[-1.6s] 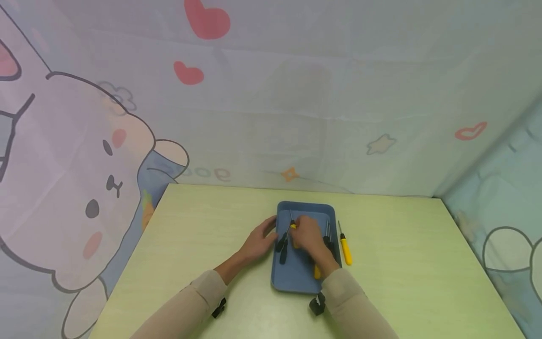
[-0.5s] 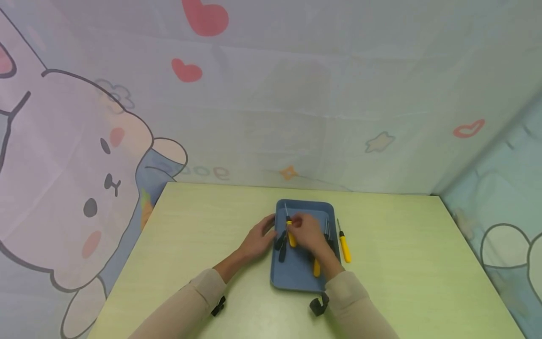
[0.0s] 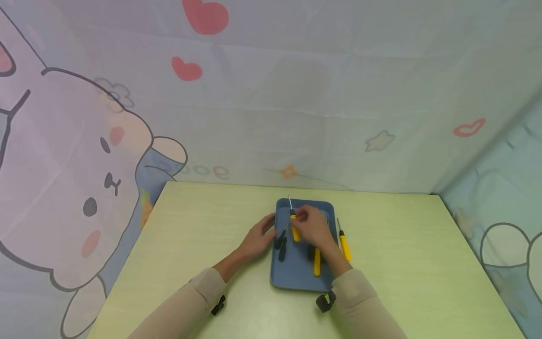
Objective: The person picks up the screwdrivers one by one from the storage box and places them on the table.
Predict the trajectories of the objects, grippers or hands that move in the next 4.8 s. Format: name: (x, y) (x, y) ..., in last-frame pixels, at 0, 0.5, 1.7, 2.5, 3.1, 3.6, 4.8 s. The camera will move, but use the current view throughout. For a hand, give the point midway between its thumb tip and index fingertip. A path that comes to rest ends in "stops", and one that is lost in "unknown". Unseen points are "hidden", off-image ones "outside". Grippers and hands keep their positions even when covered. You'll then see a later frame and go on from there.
yellow-handled screwdriver: (294, 222) (295, 223) (304, 222) (313, 220) (318, 219) (323, 219) (338, 221)
right hand: (290, 215) (291, 215) (299, 215) (308, 213) (313, 212) (318, 212) (333, 214)

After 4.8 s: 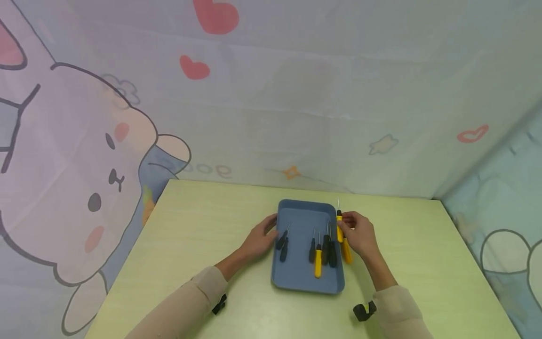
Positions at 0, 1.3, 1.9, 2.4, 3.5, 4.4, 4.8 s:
yellow-handled screwdriver: (340, 223) (350, 226) (353, 230) (354, 234) (354, 241) stops
right hand: (334, 216) (344, 220) (347, 224) (348, 227) (348, 234) stops

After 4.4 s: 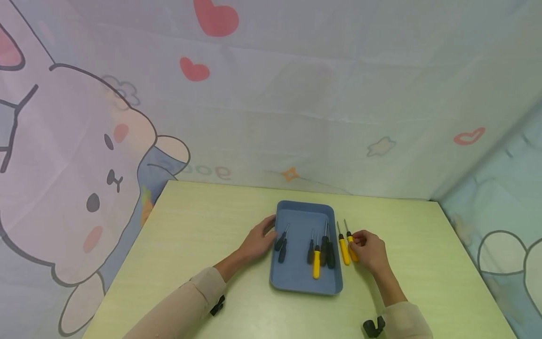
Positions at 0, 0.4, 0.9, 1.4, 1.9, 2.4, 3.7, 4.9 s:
right hand: (345, 237) (345, 237) (346, 238) (348, 236) (347, 229) (340, 224) (320, 220) (300, 227)

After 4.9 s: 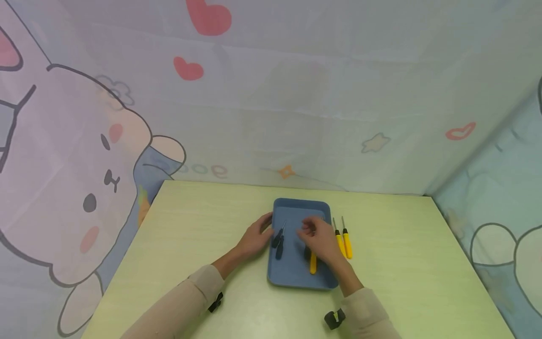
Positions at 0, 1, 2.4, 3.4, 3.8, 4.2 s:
right hand: (297, 224) (284, 230) (281, 234) stops

